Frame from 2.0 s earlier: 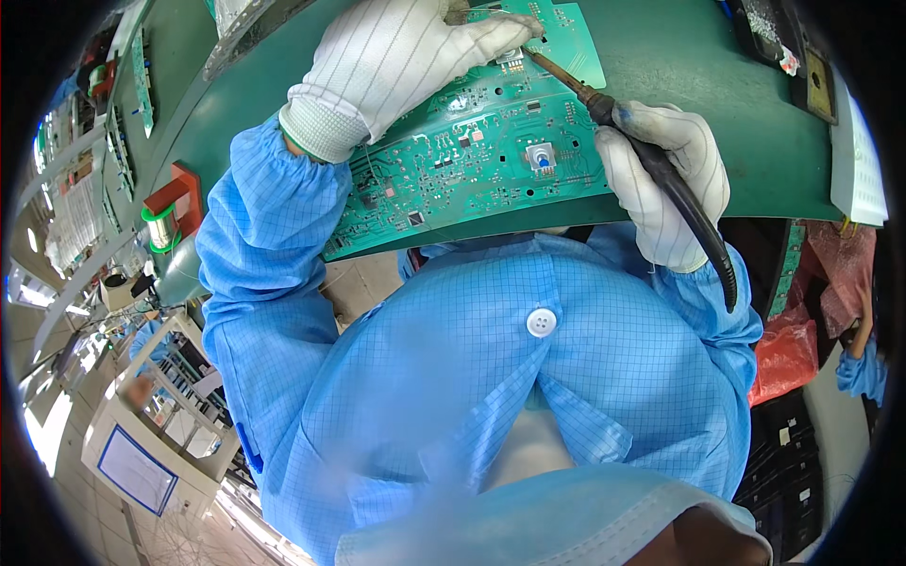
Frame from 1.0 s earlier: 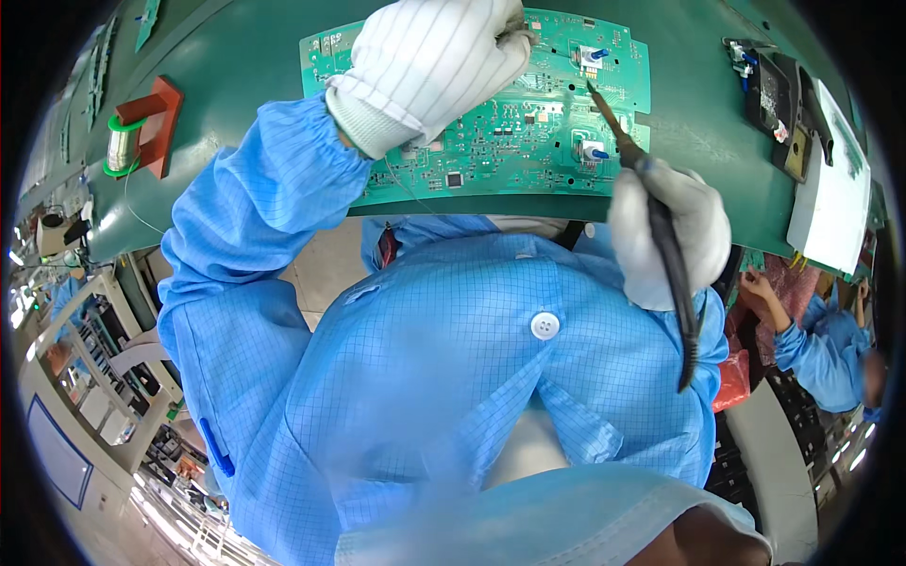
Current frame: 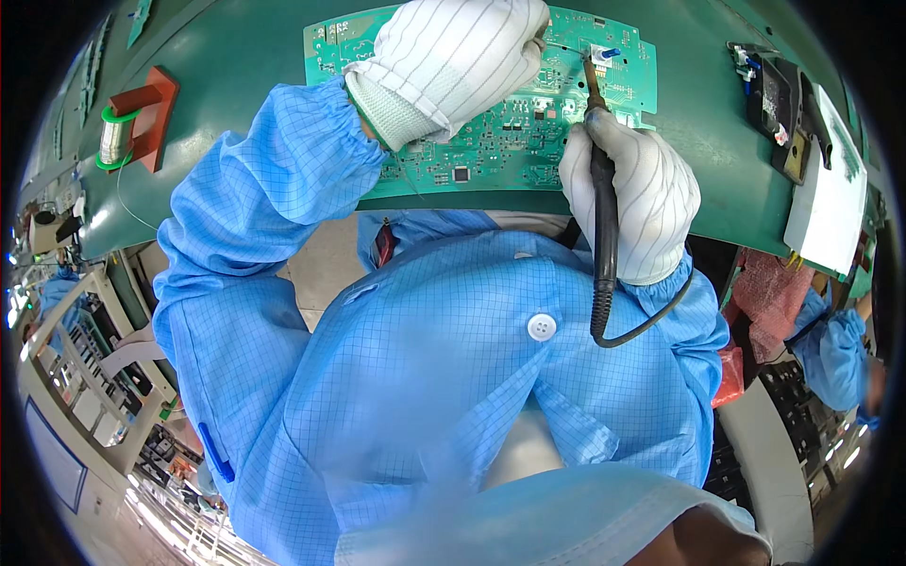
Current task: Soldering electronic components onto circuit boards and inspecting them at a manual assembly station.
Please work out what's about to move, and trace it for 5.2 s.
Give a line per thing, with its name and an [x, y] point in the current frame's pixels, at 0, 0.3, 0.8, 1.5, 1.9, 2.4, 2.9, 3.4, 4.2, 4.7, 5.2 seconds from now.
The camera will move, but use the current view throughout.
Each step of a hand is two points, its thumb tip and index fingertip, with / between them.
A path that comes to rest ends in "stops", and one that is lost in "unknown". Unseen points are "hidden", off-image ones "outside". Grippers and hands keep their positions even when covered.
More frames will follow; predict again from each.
soldering iron with black handle: [600, 158] [599, 160] [585, 159] [581, 161] [580, 168] [651, 186] [698, 131] [686, 141] [677, 144] [672, 154] [672, 160]
thin solder wire: [558, 47] [563, 48] [586, 37] [617, 24] [613, 22] [576, 4] [521, 62] [533, 63] [533, 68] [536, 72] [544, 75]
left hand: [526, 42]/[522, 30] [531, 44]/[526, 29] [569, 27]/[545, 15] [622, 49]/[543, 12] [621, 49]/[541, 13] [593, 44]/[508, 19] [497, 75]/[472, 65] [502, 68]/[484, 59] [488, 76]/[485, 59] [500, 61]/[503, 54] [516, 68]/[516, 54]
right hand: [579, 132]/[594, 123] [581, 132]/[596, 120] [577, 137]/[585, 122] [572, 138]/[575, 126] [575, 140]/[579, 129] [630, 160]/[648, 158] [687, 128]/[692, 117] [670, 149]/[677, 133] [663, 160]/[668, 140] [657, 171]/[665, 154] [658, 179]/[668, 163]

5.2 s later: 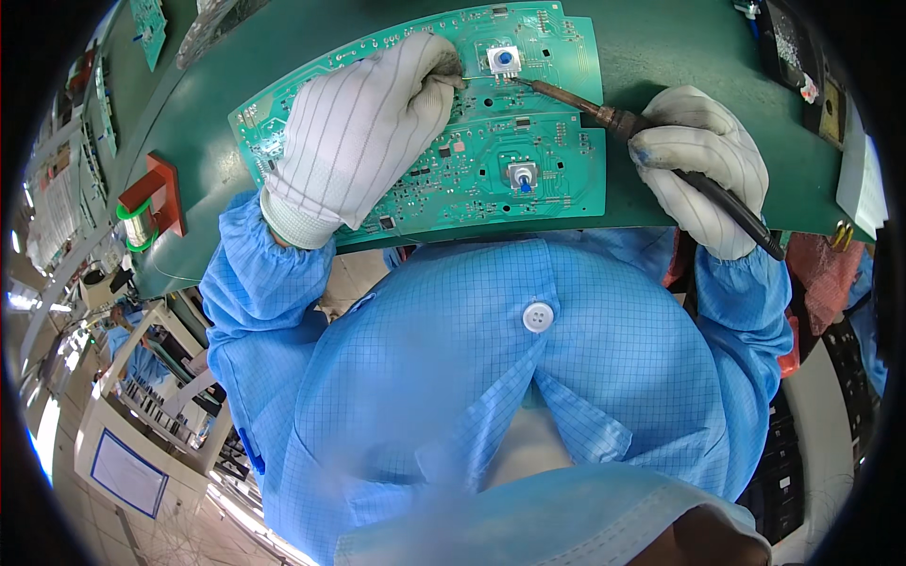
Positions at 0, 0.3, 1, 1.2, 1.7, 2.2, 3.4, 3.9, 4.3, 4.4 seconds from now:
soldering iron with black handle: [657, 144] [655, 144] [642, 156] [640, 156] [631, 156] [627, 159] [646, 162] [655, 154] [688, 150] [686, 149]
thin solder wire: [478, 78] [480, 85] [484, 83] [484, 83] [481, 83] [477, 86] [486, 84] [475, 84] [470, 168] [483, 149]
left hand: [442, 83]/[440, 65] [445, 95]/[436, 81] [460, 99]/[448, 84] [463, 100]/[451, 82] [463, 100]/[448, 79] [456, 95]/[436, 86] [457, 93]/[444, 76] [448, 89]/[435, 75] [430, 174]/[426, 155] [442, 168]/[436, 152]
right hand: [645, 169]/[648, 151] [642, 173]/[644, 154] [628, 173]/[626, 154] [630, 175]/[628, 156] [624, 179]/[609, 162] [621, 179]/[603, 167] [644, 185]/[638, 163] [649, 190]/[643, 157] [702, 172]/[707, 132] [704, 169]/[705, 132]

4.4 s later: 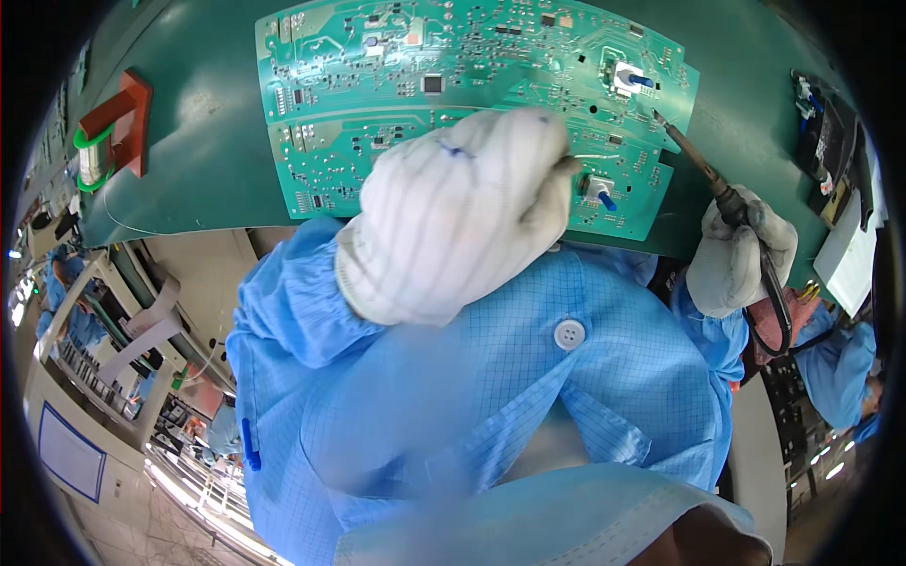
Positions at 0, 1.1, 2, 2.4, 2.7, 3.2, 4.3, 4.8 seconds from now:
soldering iron with black handle: [736, 211] [766, 219] [761, 209] [806, 289] [796, 275] [795, 274] [796, 306] [794, 281]
thin solder wire: [592, 157] hidden [617, 157] [580, 107] [578, 93] [559, 99] stops
green circuit board panel: [481, 109] [481, 109] [513, 103] [541, 74] stops
left hand: [531, 158]/[543, 143] [559, 180]/[572, 155] [572, 156]/[577, 149] [553, 101]/[568, 100] [548, 82]/[560, 83] [536, 87]/[543, 88] stops
right hand: [742, 230]/[759, 206] [776, 246]/[785, 215] [776, 240]/[779, 208] [802, 283]/[816, 286] [792, 264]/[806, 265] [794, 264]/[807, 263] [794, 294]/[808, 294] [791, 270]/[805, 270]

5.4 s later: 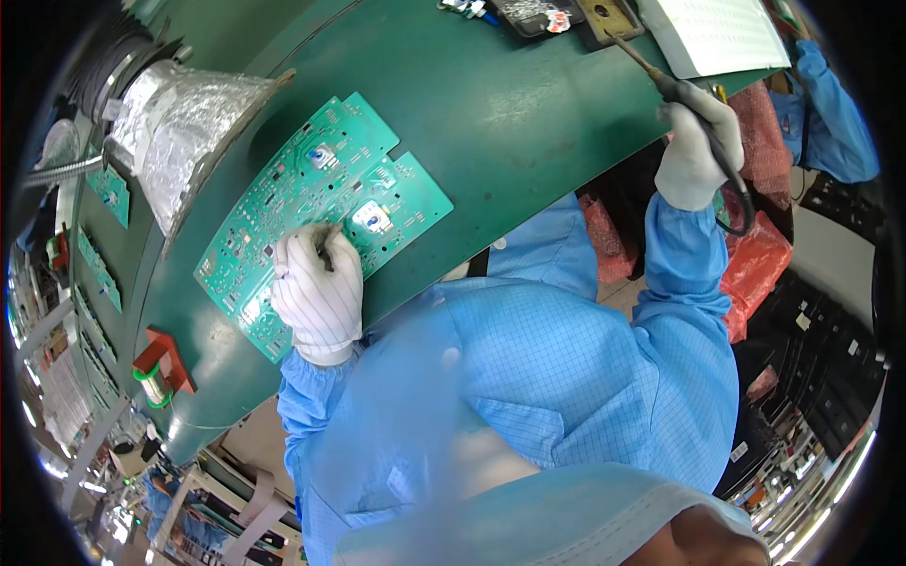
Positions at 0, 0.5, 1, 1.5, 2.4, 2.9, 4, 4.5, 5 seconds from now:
soldering iron with black handle: [684, 102] [655, 102] [629, 109] [521, 176] [479, 226] [476, 228] [480, 233] [488, 229] [468, 262]
thin solder wire: [344, 219] [349, 217] [350, 216] [324, 211] [346, 199] [351, 200] [339, 173] [351, 182] [317, 224]
green circuit board panel: [317, 221] [317, 221] [317, 221] [302, 217] [307, 204] stops
left hand: [325, 230]/[323, 227] [331, 228]/[329, 226] [333, 227]/[329, 226] [309, 229]/[300, 220] [317, 194]/[299, 190] [321, 198]/[306, 191] [356, 199]/[320, 210] [378, 201]/[324, 209] [290, 240]/[300, 228]
right hand: [677, 106]/[682, 85] [687, 123]/[666, 86] [664, 129]/[649, 92] [524, 189]/[513, 199] [467, 226]/[460, 225] [460, 231]/[460, 224] [459, 236]/[459, 223] [466, 231]/[468, 222] [453, 248]/[448, 248]

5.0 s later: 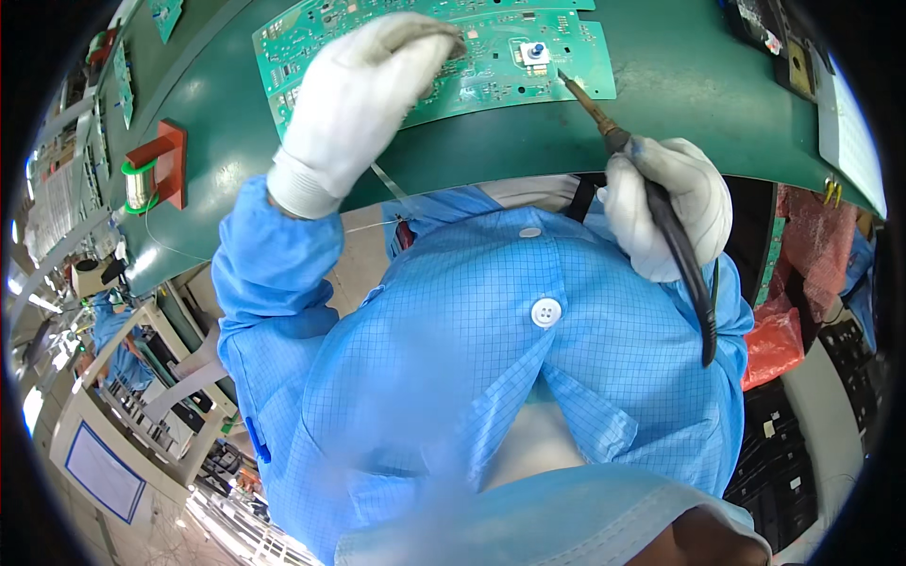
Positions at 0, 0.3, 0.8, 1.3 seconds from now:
soldering iron with black handle: [640, 173] [570, 188] [550, 175] [547, 175]
thin solder wire: [478, 41] [497, 57] [486, 60] [486, 62]
left hand: [437, 37]/[447, 37] [461, 66]/[445, 55] [456, 65]/[438, 62] [458, 68]/[452, 57]
right hand: [621, 152]/[637, 145] [552, 141]/[554, 144] [535, 133]/[536, 126] [538, 146]/[533, 114]

